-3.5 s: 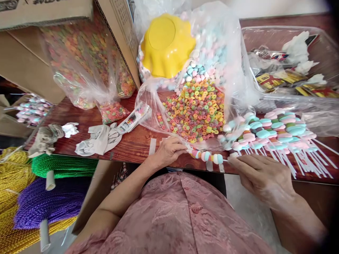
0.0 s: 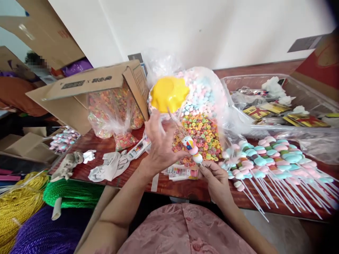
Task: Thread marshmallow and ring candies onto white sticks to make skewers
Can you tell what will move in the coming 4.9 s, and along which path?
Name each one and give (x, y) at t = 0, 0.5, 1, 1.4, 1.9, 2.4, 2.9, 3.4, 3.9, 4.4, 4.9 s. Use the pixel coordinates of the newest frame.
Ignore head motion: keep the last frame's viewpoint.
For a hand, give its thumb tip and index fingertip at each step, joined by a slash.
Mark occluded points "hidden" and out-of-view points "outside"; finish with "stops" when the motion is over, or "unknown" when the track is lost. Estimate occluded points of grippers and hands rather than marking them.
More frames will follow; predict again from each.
candy skewer with blue and white end marshmallow: (193, 149) (179, 146) (168, 148) (169, 149) (167, 151) (167, 151) (165, 154) (164, 147) (165, 151) (165, 151) (163, 149)
clear printed candy wrapper: (185, 140) (167, 138) (152, 138) (156, 141) (153, 141) (155, 143) (153, 143) (150, 140) (156, 146) (156, 146) (152, 144)
left hand: (192, 154)/(176, 122) (164, 124)/(164, 134) (159, 130)/(158, 138) (156, 129)/(161, 139) (154, 135)/(162, 141) (152, 133)/(162, 142) (150, 136)/(162, 146) (156, 141)/(167, 143) (151, 137)/(154, 142) (157, 140)/(161, 141) (159, 142)/(166, 147)
right hand: (201, 166)/(199, 170) (196, 160)/(193, 158) (184, 161)/(181, 163) (188, 161)/(181, 157) (180, 160)/(184, 170) (183, 162)/(177, 160) (180, 161)/(179, 167) (178, 158)/(175, 159) (182, 160)/(176, 158) (180, 159)/(177, 161) (176, 158)/(172, 159)

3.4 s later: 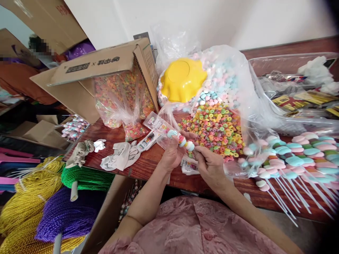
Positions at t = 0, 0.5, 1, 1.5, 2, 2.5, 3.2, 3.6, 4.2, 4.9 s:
candy skewer with blue and white end marshmallow: (181, 140) (181, 144) (181, 144) (178, 142) (174, 146) (177, 146) (171, 145) (168, 147) (171, 140) (200, 179)
clear printed candy wrapper: (167, 131) (170, 139) (171, 138) (167, 136) (168, 140) (169, 140) (168, 142) (164, 143) (168, 138) (200, 175)
left hand: (174, 133)/(184, 136) (164, 129)/(169, 134) (173, 132)/(176, 133) (175, 134)/(182, 140) (160, 128)/(169, 137) (171, 134)/(178, 140) (160, 130)/(169, 137) (153, 133)/(164, 138) (184, 144)/(187, 145) (213, 189)/(200, 202)
right hand: (196, 153)/(192, 154) (200, 155)/(194, 153) (197, 153)/(193, 155) (192, 152)/(187, 153) (192, 158)/(186, 157) (191, 157)/(186, 160) (191, 159)/(189, 165) (191, 164)/(187, 169) (191, 154)/(188, 161) (204, 172)/(201, 173)

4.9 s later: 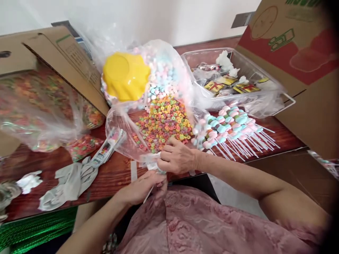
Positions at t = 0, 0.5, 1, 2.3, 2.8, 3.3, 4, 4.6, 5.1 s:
candy skewer with blue and white end marshmallow: (159, 173) (178, 175) (183, 146) (178, 124) (179, 124) (180, 124) (181, 124) (174, 131) (168, 150)
clear printed candy wrapper: (158, 169) (181, 175) (184, 145) (179, 123) (180, 123) (181, 123) (182, 123) (175, 130) (168, 149)
gold twist tie: hidden hidden hidden hidden hidden hidden (196, 117) (186, 161) (184, 164)
left hand: (168, 178)/(160, 195) (165, 181)/(167, 184) (169, 153)/(173, 156) (175, 133)/(177, 139) (174, 133)/(176, 142) (174, 134)/(176, 143) (174, 134)/(176, 143) (166, 144)/(167, 152) (160, 165)/(163, 172)
right hand: (162, 165)/(161, 166) (180, 181)/(176, 175) (192, 127)/(182, 128) (199, 120)/(198, 122) (193, 126)/(189, 120) (193, 121)/(190, 119) (199, 114)/(194, 115) (192, 159)/(183, 155) (196, 165)/(191, 166)

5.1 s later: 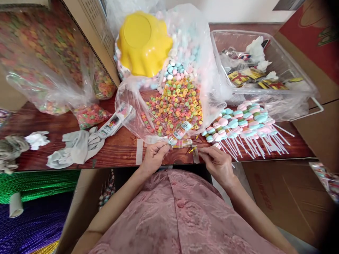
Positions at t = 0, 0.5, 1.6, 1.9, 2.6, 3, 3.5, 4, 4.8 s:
candy skewer with blue and white end marshmallow: (179, 133) (182, 133) (182, 132) (180, 131) (179, 129) (177, 125) (180, 128) (196, 180) (165, 113)
clear printed candy wrapper: (180, 132) (184, 131) (183, 130) (181, 129) (181, 127) (179, 124) (182, 127) (200, 182) (164, 110)
gold twist tie: (191, 150) (193, 144) (177, 150) (172, 148) (168, 147) (167, 145) (169, 146) (174, 162) (174, 132)
left hand: (169, 146)/(170, 154) (174, 145)/(176, 153) (174, 147)/(175, 154) (172, 145)/(170, 156) (172, 141)/(170, 151) (169, 141)/(168, 150) (167, 140)/(162, 152) (174, 171)/(174, 173) (179, 155)/(179, 160)
right hand: (204, 153)/(199, 153) (202, 139)/(197, 141) (178, 156)/(178, 148) (180, 146)/(177, 149) (175, 147)/(163, 141) (174, 144)/(162, 138) (172, 145)/(173, 145) (183, 167)/(179, 167) (180, 134)/(178, 142)

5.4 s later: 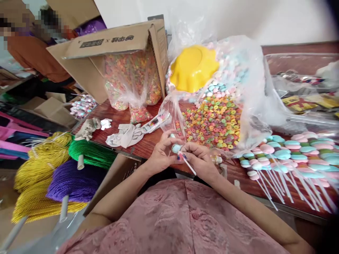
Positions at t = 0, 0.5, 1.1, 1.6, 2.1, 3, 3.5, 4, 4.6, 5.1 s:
candy skewer with pink end marshmallow: hidden hidden hidden (272, 152) (252, 157) (220, 164) (213, 164) (229, 163) (214, 166) (208, 167)
clear printed candy wrapper: hidden hidden (211, 157) (203, 155) (199, 155) (195, 156) (193, 155) (195, 157) (194, 156) (196, 159)
left hand: (185, 158)/(185, 143) (141, 177)/(144, 174) (197, 157)/(197, 160) (195, 154)/(195, 157) (190, 152)/(190, 156) (191, 158)/(190, 158) (192, 159)/(192, 157) (190, 161)/(191, 158) (192, 160)/(191, 157) (191, 164)/(192, 158)
right hand: (182, 153)/(186, 158) (168, 176)/(162, 179) (293, 179)/(289, 175) (280, 165)/(280, 169) unknown

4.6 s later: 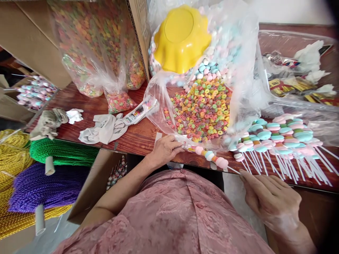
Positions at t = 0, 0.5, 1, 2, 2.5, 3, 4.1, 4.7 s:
candy skewer with pink end marshmallow: (207, 155) (201, 156) (198, 151) (196, 154) (195, 152) (192, 156) (184, 158) (188, 158)
clear printed candy wrapper: (186, 145) (188, 148) (187, 148) (188, 155) (188, 150) (185, 157) (178, 156) (180, 157)
left hand: (184, 150)/(183, 147) (183, 154)/(184, 147) (194, 160)/(196, 146) (200, 169)/(201, 156) (190, 157)/(192, 151) (191, 166)/(191, 158) (190, 173)/(182, 165) (191, 175)/(187, 165)
right hand: (245, 180)/(237, 174) (238, 177)/(227, 170) (234, 168)/(226, 164) (225, 156)/(213, 154) unknown

